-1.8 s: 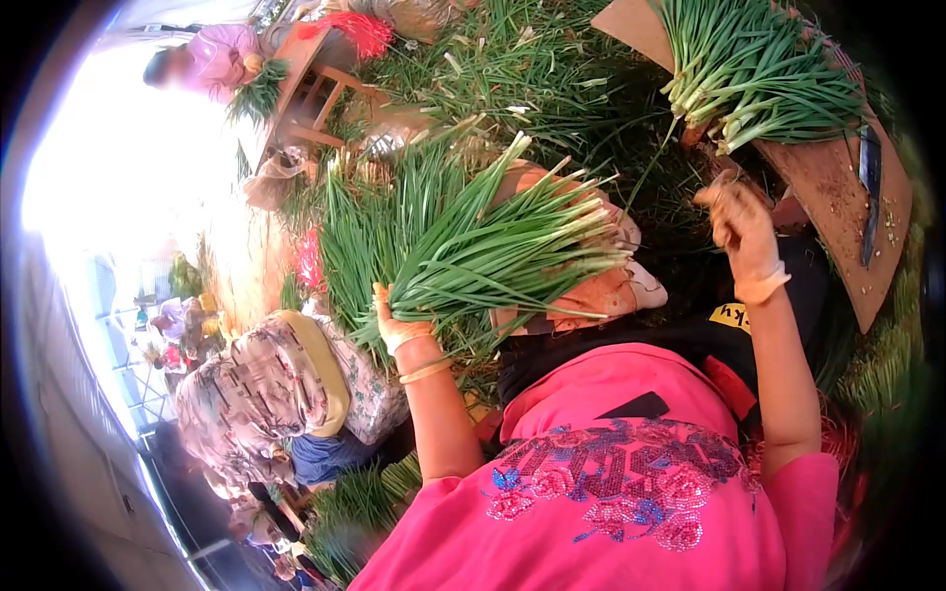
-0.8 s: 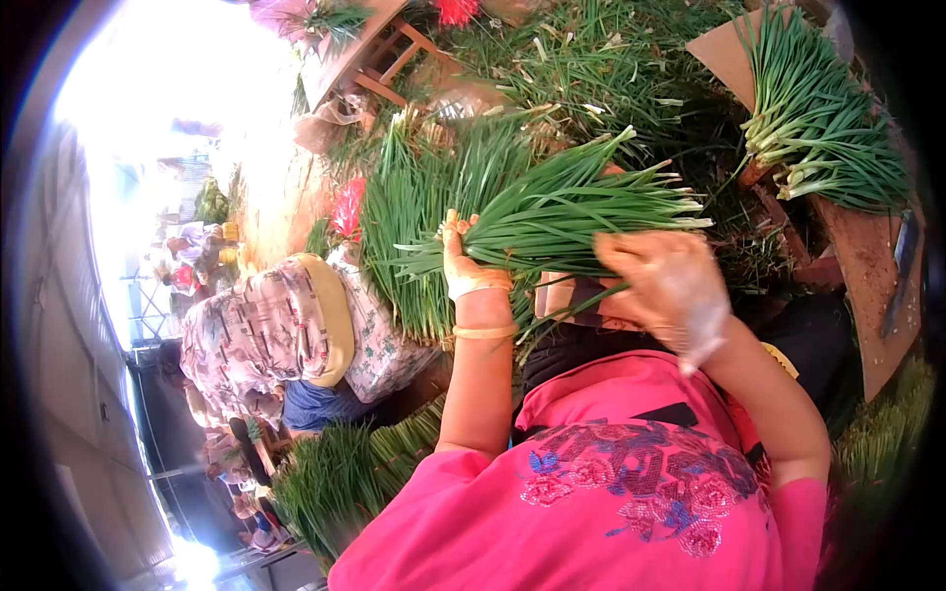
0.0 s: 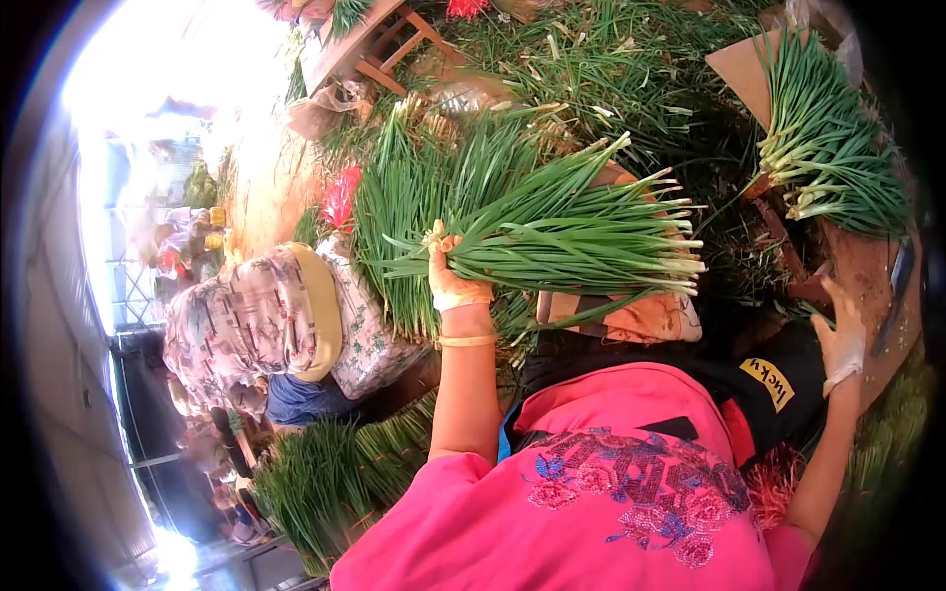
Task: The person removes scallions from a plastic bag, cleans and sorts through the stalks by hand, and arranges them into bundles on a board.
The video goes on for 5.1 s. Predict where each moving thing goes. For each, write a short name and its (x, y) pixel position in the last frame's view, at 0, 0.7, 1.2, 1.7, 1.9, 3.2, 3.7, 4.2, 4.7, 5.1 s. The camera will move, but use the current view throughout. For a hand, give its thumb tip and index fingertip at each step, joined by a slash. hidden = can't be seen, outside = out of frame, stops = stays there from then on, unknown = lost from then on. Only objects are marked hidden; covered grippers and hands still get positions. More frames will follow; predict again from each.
bunch of green scallions: (562, 239) (538, 237) (542, 246) (518, 285) (542, 276) (715, 137) (737, 197) (633, 198) (647, 223) (614, 183)
left hand: (434, 238)/(435, 225) (418, 243)/(430, 227) (466, 245)/(466, 214) (466, 266)/(474, 257) (459, 267)/(471, 258) (351, 239)/(350, 71) (618, 257)/(664, 212) (575, 294)/(568, 242) (598, 270)/(580, 203) (615, 73)/(654, 57)
right hand: (824, 302)/(825, 286) (685, 214)/(672, 213) (700, 248)/(695, 214) (475, 199)/(465, 163) unknown

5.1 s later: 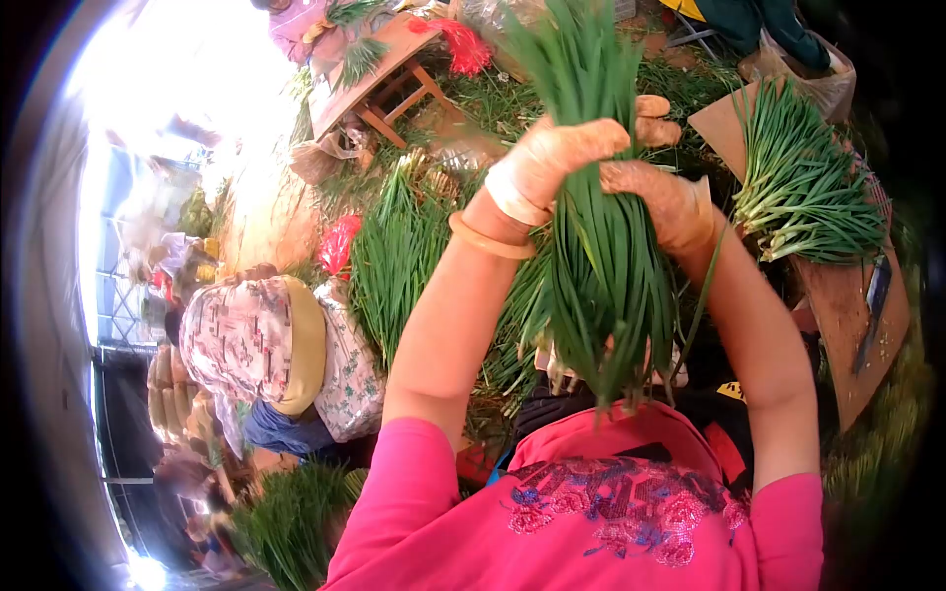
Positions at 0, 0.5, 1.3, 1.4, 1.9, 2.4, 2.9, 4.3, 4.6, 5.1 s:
bunch of green scallions: (603, 222) (550, 293) (648, 192) (565, 278) (503, 299) (495, 287) (506, 289) (518, 296) (511, 293) (502, 289)
left hand: (607, 124)/(639, 112) (452, 262)/(457, 244) (351, 90)/(383, 89) (384, 208)/(398, 197) (355, 264)/(362, 251) (362, 254)/(367, 244) (376, 251)/(385, 239) (388, 276)/(392, 259) (380, 263)/(387, 245) (371, 255)/(377, 235)
right hand: (600, 174)/(567, 183) (733, 212)/(724, 197) unknown

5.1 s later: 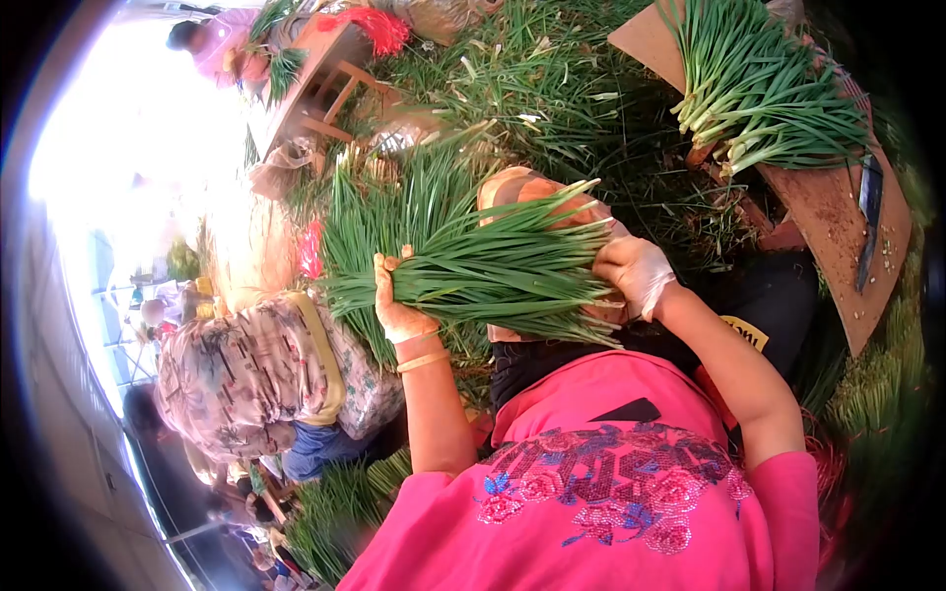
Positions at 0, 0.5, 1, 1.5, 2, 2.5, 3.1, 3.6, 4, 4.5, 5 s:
bunch of green scallions: (488, 273) (470, 271) (443, 273) (487, 262) (494, 267) (502, 261) (505, 267) (507, 266) (515, 259) (511, 270) (431, 218)
left hand: (380, 272)/(380, 254) (380, 263)/(380, 249) (371, 257)/(375, 239) (386, 258)/(388, 245) (390, 278)/(397, 269) (400, 285)/(403, 272) (409, 266)/(414, 254) (407, 259)/(415, 253) (420, 244)/(427, 235) (409, 248)/(417, 237) (330, 150)/(343, 135)
right hand: (600, 269)/(603, 263) (607, 192)/(602, 186) (468, 255)/(470, 255) (880, 195)/(884, 208) (669, 277)/(677, 276) (606, 318)/(604, 308) (577, 328)/(566, 336) (585, 345)/(585, 355) (557, 323)/(545, 317) (607, 263)/(600, 238) (606, 298)/(609, 292)

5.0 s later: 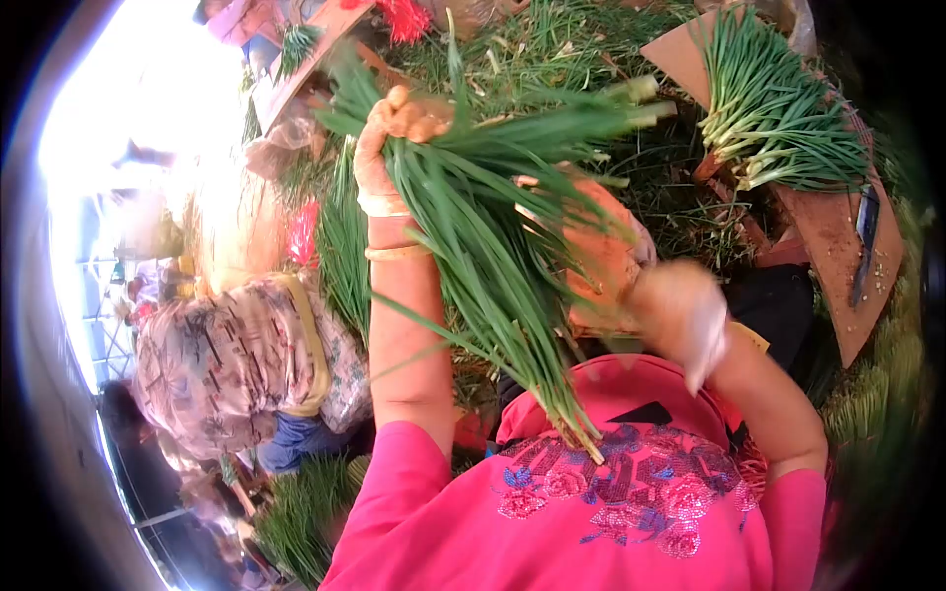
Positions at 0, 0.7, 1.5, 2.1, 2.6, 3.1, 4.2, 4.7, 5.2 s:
bunch of green scallions: (480, 199) (379, 151) (368, 143) (396, 153) (326, 147) (462, 15) outside (723, 125) (818, 186)
left hand: (377, 112)/(393, 97) (217, 125)/(225, 122) (225, 69)/(255, 36) (242, 59)/(275, 30) (203, 68)/(240, 36) outside unknown
right hand: (644, 298)/(647, 292) (771, 259)/(769, 269) (722, 178)/(716, 151) (641, 181)/(629, 161) (724, 236)/(710, 204) (552, 174)/outside (721, 104)/(707, 47) (702, 152)/(688, 102) (864, 125)/(834, 95)

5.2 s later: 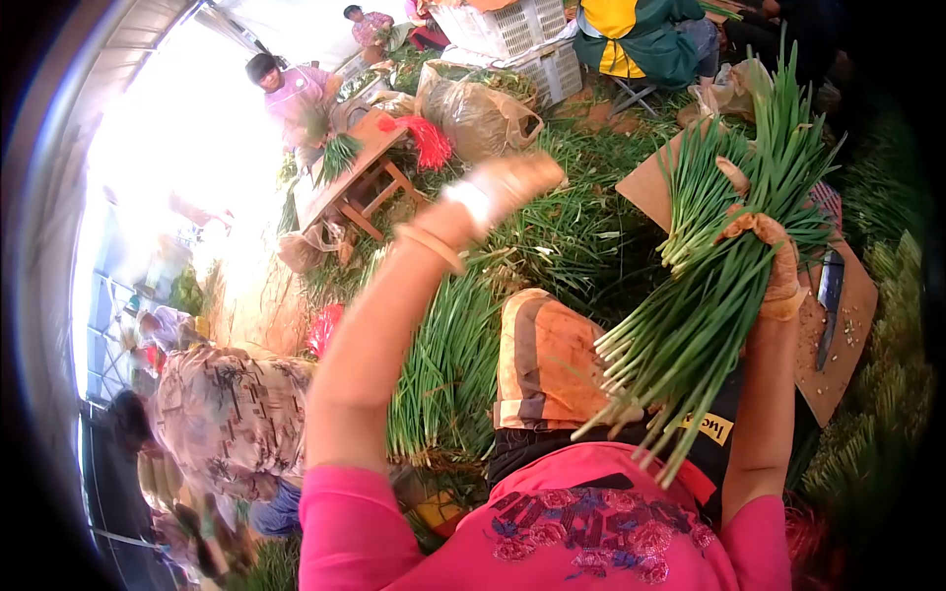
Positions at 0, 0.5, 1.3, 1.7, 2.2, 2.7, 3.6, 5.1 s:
bunch of green scallions: (721, 281) (766, 342) (769, 351) (779, 343) (768, 332) (768, 313) (756, 293) (720, 302)
left hand: (555, 189)/(556, 168) (738, 332)/(758, 359) (731, 383)/(737, 382) (743, 428)/(747, 398) (717, 418)/(723, 402) (707, 423)/(717, 404) (686, 413)/(693, 401) (661, 412)/(668, 398)
right hand: (759, 215)/(734, 201) (821, 298)/(807, 287) (773, 400)/(764, 387) (773, 397)/(761, 382) (766, 413)/(753, 412) (832, 373)/(839, 347) (815, 347)/(808, 331) (823, 261)/(817, 252)

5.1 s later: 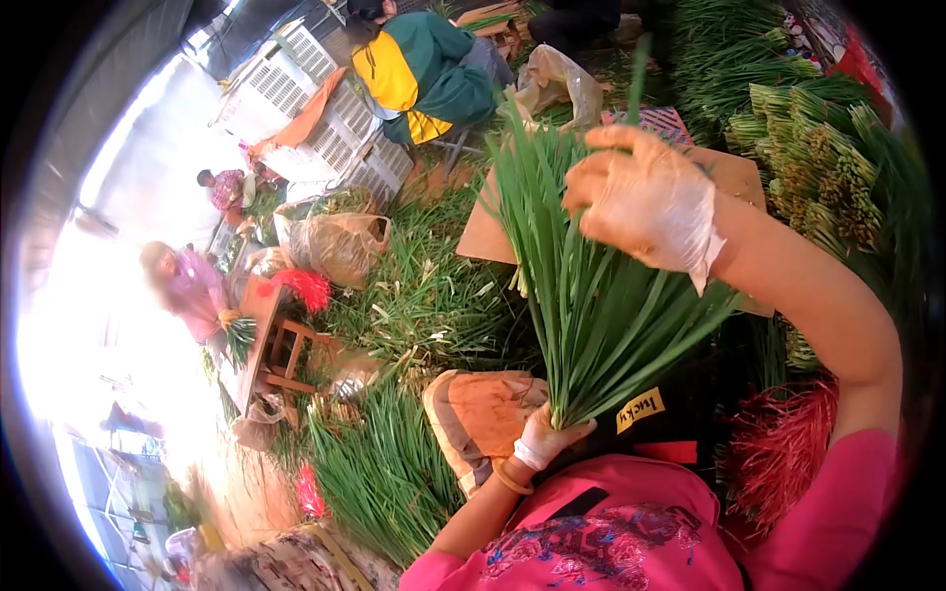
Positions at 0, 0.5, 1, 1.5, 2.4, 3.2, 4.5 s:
bunch of green scallions: (584, 295) (561, 285) (566, 290) (562, 292) (403, 355) (397, 341) (476, 325)
left hand: (588, 421)/(586, 406) (571, 426)/(570, 406) (581, 431)/(579, 413) (579, 433)/(575, 410) (471, 395)/(465, 370) (464, 403)/(470, 388) (525, 446)/(532, 403)
right hand: (609, 218)/(597, 215) (708, 91)/(683, 70) (640, 171)/(629, 182) (612, 203)/(557, 183) (537, 433)/(538, 413) (611, 363)/(591, 339) (531, 303)/(528, 306)

